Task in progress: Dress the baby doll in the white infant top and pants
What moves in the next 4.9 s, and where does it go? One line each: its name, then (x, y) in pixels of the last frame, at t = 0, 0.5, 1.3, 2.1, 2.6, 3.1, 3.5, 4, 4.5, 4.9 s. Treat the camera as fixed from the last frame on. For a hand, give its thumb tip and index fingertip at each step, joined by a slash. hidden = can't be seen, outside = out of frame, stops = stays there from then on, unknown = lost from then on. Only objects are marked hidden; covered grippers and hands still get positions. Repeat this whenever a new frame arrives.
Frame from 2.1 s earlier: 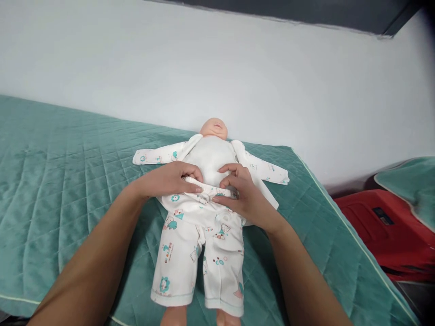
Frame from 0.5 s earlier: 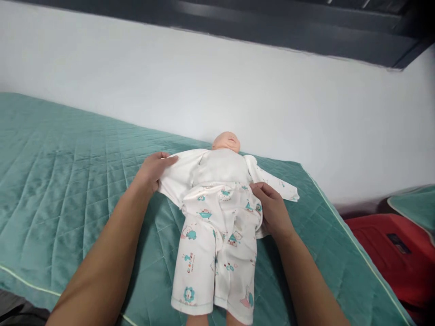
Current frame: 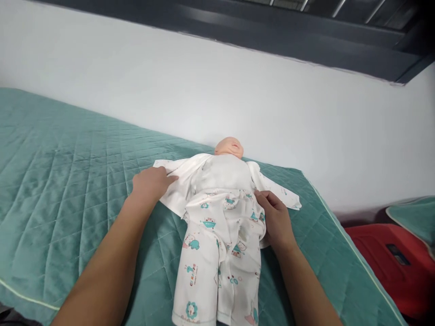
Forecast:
white long-sleeved infant top: (222, 178) (233, 182) stops
left hand: (175, 176)/(165, 178) (219, 183)/(214, 185) (221, 204)/(210, 200) (214, 182)/(202, 186) (201, 199)/(197, 195) (197, 205)/(196, 199) (193, 197)/(197, 195) (204, 199)/(208, 194) (207, 195)/(213, 184) (207, 196)/(213, 193)
right hand: (257, 192)/(257, 203) (276, 185)/(273, 200) (247, 201)/(250, 199) (253, 201)/(247, 185) (250, 203)/(255, 206) (255, 222)/(254, 222) (256, 204)/(261, 211) (251, 209)/(248, 207) (250, 202)/(242, 193) (250, 210)/(242, 195)

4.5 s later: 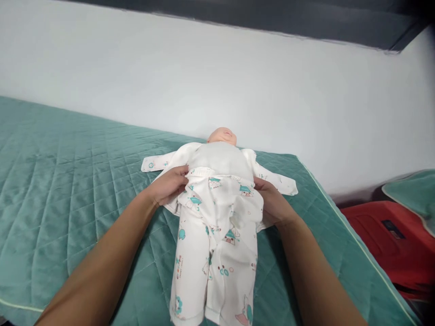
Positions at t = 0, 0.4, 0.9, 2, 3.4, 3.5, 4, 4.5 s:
left hand: (195, 186)/(202, 176) (195, 188)/(202, 184) stops
right hand: (240, 190)/(233, 181) (240, 198)/(232, 184) (243, 194)/(232, 187) (249, 196)/(250, 186) (248, 185)/(251, 192) (250, 181)/(253, 190) (244, 190)/(244, 187) (241, 183)/(245, 180)

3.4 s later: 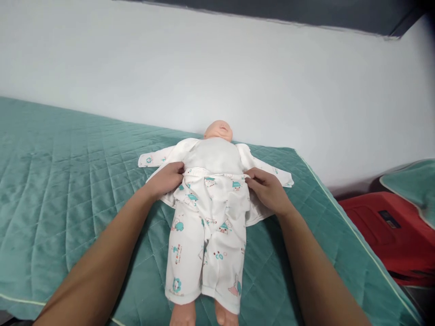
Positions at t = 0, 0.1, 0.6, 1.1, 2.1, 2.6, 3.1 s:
white printed infant pants: (209, 226) (209, 224) (212, 223) (212, 221) (209, 220) (206, 225) (208, 212)
right hand: (245, 178)/(248, 185) (247, 174)/(251, 183) (242, 183)/(241, 181) (239, 176)/(242, 173) (244, 169)/(245, 167) (227, 174)/(231, 170) (225, 142)/(232, 152)

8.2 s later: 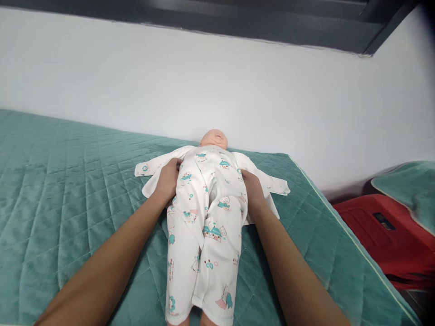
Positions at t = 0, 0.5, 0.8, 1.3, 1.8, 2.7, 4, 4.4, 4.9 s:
white printed infant pants: (206, 222) (206, 218) (209, 211) (205, 200) (205, 197) (204, 201) (206, 197) (206, 212) (205, 213)
left hand: (188, 169)/(187, 165) (191, 154)/(189, 163) (189, 153)/(192, 161) (182, 315)/(190, 292) (163, 325)/(185, 304) outside (198, 323)/(206, 310) outside outside
right hand: (231, 179)/(231, 180) (234, 172)/(226, 168) unknown

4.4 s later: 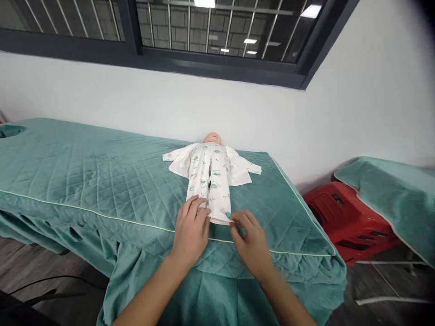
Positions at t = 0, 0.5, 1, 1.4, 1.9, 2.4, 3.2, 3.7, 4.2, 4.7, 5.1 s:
left hand: (206, 215)/(212, 213) (194, 218)/(199, 210) (195, 217)/(201, 212) (182, 203)/(186, 195) (195, 190)/(201, 184) (199, 186)/(203, 180) (193, 179)/(194, 178) (184, 177)/(189, 172) (175, 167)/(171, 167) (171, 161)/(170, 164) (187, 150)/(188, 157)
right hand: (234, 223)/(228, 222) (217, 222)/(210, 210) (218, 214)/(210, 214) (232, 210)/(224, 206) (231, 188)/(225, 183) (227, 189)/(223, 184) (233, 191)/(226, 190) (236, 191)/(228, 192) (246, 177)/(250, 177) unknown

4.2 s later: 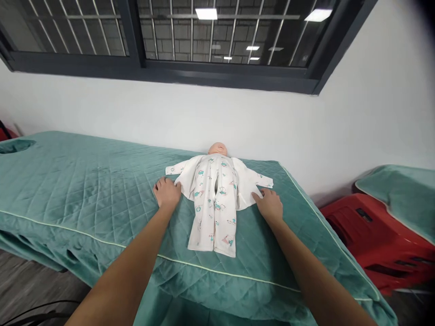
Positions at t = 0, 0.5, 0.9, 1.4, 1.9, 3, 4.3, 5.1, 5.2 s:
white long-sleeved infant top: (217, 177) (216, 174) (219, 165) (218, 165) (219, 169) stops
left hand: (177, 182)/(173, 182) (173, 177)/(172, 179) (190, 166)/(191, 173) (210, 154)/(214, 155) (218, 152)/(220, 153) (218, 154)/(220, 153) (217, 154)/(223, 155) (215, 152)/(217, 152) (216, 155)/(218, 158)

